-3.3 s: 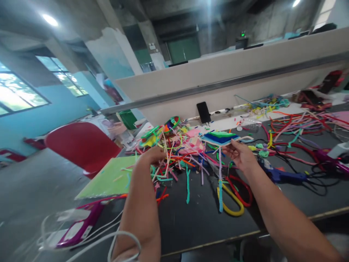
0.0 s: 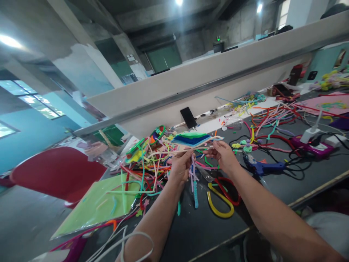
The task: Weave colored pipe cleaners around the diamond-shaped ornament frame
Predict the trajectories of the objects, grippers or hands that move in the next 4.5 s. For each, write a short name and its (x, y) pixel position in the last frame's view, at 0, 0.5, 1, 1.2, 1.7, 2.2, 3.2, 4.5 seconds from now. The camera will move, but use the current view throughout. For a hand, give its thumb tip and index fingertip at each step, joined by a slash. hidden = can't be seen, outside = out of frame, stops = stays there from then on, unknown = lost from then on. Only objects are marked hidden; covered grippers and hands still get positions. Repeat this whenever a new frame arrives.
blue and green diamond pipe cleaner ornament: (192, 139) (191, 139) (185, 136) (190, 138) (192, 139) (188, 138) (195, 140) (193, 147)
long cream pipe cleaner: (196, 148) (200, 145) (194, 144) (187, 149) (193, 150) (193, 146) (200, 152) (124, 158)
left hand: (194, 150)/(194, 151) (192, 151)/(192, 154) (188, 147)/(188, 147) (191, 148)/(191, 149) (194, 150)/(194, 151) (190, 149)/(189, 149) (194, 151)/(194, 153) (149, 159)/(154, 154)
right hand: (213, 143)/(210, 144) (213, 145)/(210, 143) (217, 141)/(215, 144) (207, 151)/(204, 150) (202, 158)/(200, 159) (223, 140)/(218, 141) (214, 143)/(215, 147) (213, 145)/(216, 150)

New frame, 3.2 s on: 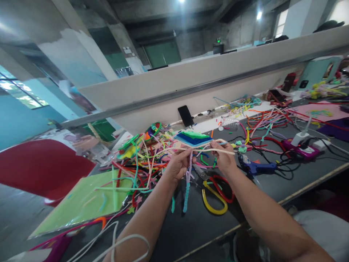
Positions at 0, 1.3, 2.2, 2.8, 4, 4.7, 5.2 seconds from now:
blue and green diamond pipe cleaner ornament: (193, 138) (191, 145) (190, 146) (176, 168) (167, 168) (175, 167) (179, 169)
long cream pipe cleaner: (197, 150) (122, 152) (137, 143) (180, 160) (159, 152) (167, 152) (173, 152)
scissors with yellow and red handles: (214, 189) (214, 189) (214, 189) (214, 189) (227, 181) (220, 183) (217, 179)
left hand: (192, 149)/(192, 151) (146, 155)/(151, 150) (158, 148)/(159, 143) (184, 154)/(188, 156) (177, 152)/(182, 152) (185, 150)/(189, 151) (189, 152)/(194, 152)
right hand: (212, 141)/(212, 145) (211, 144)/(214, 148) (210, 144)/(214, 148) (194, 156)/(195, 152) (223, 191)/(218, 171) (211, 187)/(210, 181) (208, 180)/(209, 180)

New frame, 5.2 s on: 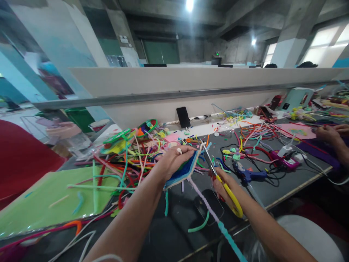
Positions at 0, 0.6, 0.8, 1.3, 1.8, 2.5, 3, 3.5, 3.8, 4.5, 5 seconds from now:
blue and green diamond pipe cleaner ornament: (184, 168) (187, 169) (187, 170) (179, 165) (178, 167) (187, 161) (198, 143) (203, 140) (204, 140) (199, 140) (194, 143)
long cream pipe cleaner: (179, 151) (183, 151) (183, 151) (175, 150) (181, 158) (185, 162) (149, 142) (138, 142) (111, 139) (161, 143) (195, 171)
scissors with yellow and red handles: (219, 180) (220, 181) (220, 182) (218, 172) (208, 186) stops
left hand: (196, 152)/(199, 153) (200, 152)/(202, 153) (199, 152)/(202, 153) (190, 151)/(194, 150) (190, 157)/(194, 157) (194, 152)/(199, 152) (156, 128)/(166, 127) (152, 125)/(168, 130) (121, 119)/(147, 126) (174, 136)/(174, 137) (198, 157)/(200, 154)
right hand: (213, 181)/(212, 181) (214, 177)/(210, 180) (214, 176)/(211, 180) (204, 170)/(210, 167) (202, 165)/(195, 158) (199, 156)/(198, 160) (216, 146)/(214, 148) (221, 144)/(220, 146) (221, 145)/(221, 147) (216, 146)/(217, 147) (210, 148)/(209, 149)

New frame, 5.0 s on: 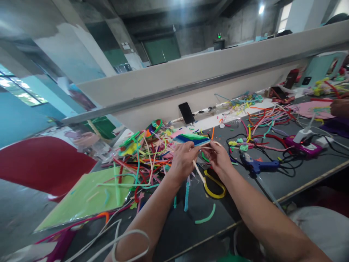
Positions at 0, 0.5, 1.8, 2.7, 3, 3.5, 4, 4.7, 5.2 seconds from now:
blue and green diamond pipe cleaner ornament: (193, 139) (187, 147) (196, 157) (204, 150) (204, 150) (205, 152) (206, 150) (197, 145) (208, 151)
long cream pipe cleaner: (196, 166) (205, 169) (191, 152) (201, 153) (200, 152) (203, 153) (205, 154) (206, 149) (215, 151)
left hand: (198, 153)/(201, 149) (203, 157)/(203, 155) (196, 153)/(200, 151) (209, 162)/(207, 163) (207, 158)/(206, 159) (215, 162)/(213, 158) unknown
right hand: (210, 142)/(209, 143) (204, 146)/(205, 149) (203, 148)/(202, 150) (212, 142)/(209, 140) (212, 142)/(209, 140) (211, 144)/(207, 141) (215, 142)/(211, 139) (217, 142)/(212, 139) (227, 135)/(224, 136)

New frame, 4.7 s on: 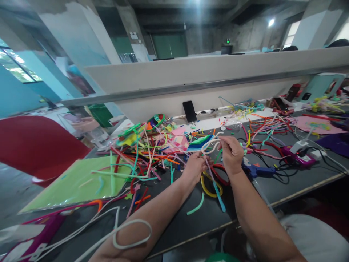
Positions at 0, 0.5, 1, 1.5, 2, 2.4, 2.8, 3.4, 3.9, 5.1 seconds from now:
blue and green diamond pipe cleaner ornament: (201, 143) (211, 150) (209, 152) (198, 136) (205, 138) (206, 139) (210, 138) (214, 143) (208, 137) (204, 139)
long cream pipe cleaner: (209, 148) (217, 151) (214, 149) (197, 142) (199, 144) (199, 143) (204, 142) (197, 144) (200, 143) (197, 141)
left hand: (209, 158)/(207, 156) (216, 165)/(217, 165) (216, 165)/(215, 164) (201, 150)/(201, 149) (206, 153)/(208, 152) (205, 155)/(209, 155) (205, 151)/(208, 150) (203, 150)/(205, 152) (203, 148)/(204, 152) (201, 146)/(201, 149)
right hand: (221, 142)/(217, 139) (232, 136)/(229, 137) (225, 141)/(233, 128) (211, 145)/(212, 142) (206, 147)/(207, 148) (204, 149)/(205, 148) (207, 148)/(206, 148) (206, 151)/(204, 148) (206, 148)/(205, 147) (203, 148)/(203, 152)

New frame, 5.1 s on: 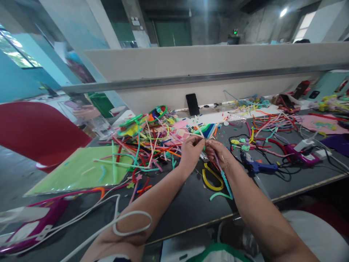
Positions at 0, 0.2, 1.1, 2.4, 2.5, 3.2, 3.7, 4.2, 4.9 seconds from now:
blue and green diamond pipe cleaner ornament: (208, 132) (209, 131) (209, 132) (204, 143) (204, 144) (205, 146) (207, 145) (205, 144) (202, 132)
long cream pipe cleaner: (201, 134) (203, 134) (210, 132) (212, 140) (212, 140) (213, 143) (214, 143) (215, 142) (215, 139)
left hand: (205, 140)/(205, 143) (206, 140)/(206, 140) (204, 141)/(208, 141) (201, 150)/(201, 151) (201, 151)/(201, 151) (198, 151)/(200, 152) (197, 156)/(201, 158) (198, 151)/(200, 152) (197, 142)/(199, 142)
right hand: (207, 141)/(207, 145) (209, 140)/(209, 145) (208, 141)/(207, 144) (214, 149)/(211, 141) (211, 150)/(207, 143) (210, 146)/(211, 150) (212, 145)/(213, 149) (216, 143)/(219, 134) (206, 146)/(205, 142)

